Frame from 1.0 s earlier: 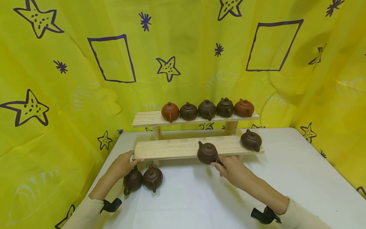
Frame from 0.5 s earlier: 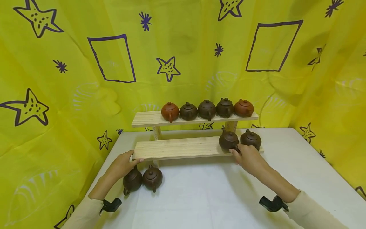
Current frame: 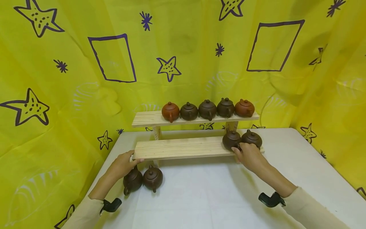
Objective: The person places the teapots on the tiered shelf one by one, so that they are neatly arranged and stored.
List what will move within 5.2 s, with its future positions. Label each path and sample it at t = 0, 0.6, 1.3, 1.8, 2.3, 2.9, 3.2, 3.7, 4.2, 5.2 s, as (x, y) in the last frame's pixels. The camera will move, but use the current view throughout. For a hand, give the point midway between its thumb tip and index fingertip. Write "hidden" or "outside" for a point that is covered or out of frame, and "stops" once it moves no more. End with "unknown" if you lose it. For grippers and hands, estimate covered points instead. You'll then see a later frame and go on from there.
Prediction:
dark brown clay teapot: (153, 178) (153, 178) (153, 178) (153, 177) (153, 178) (159, 174) (171, 161) (202, 140) (210, 142) (212, 142)
right hand: (240, 152) (239, 153) (182, 178) (161, 193) (164, 186) (170, 182) (184, 170) (213, 152) (218, 153) (220, 154)

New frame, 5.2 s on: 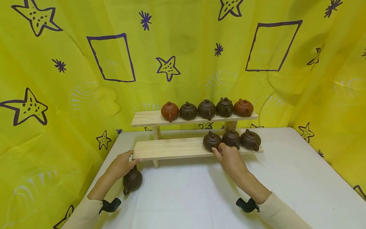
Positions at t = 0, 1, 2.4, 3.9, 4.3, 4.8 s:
dark brown clay teapot: (133, 180) (133, 180) (135, 176) (172, 146) (188, 142) (191, 142)
right hand: (220, 153) (151, 191) (145, 182) (182, 157) (194, 153) (196, 153)

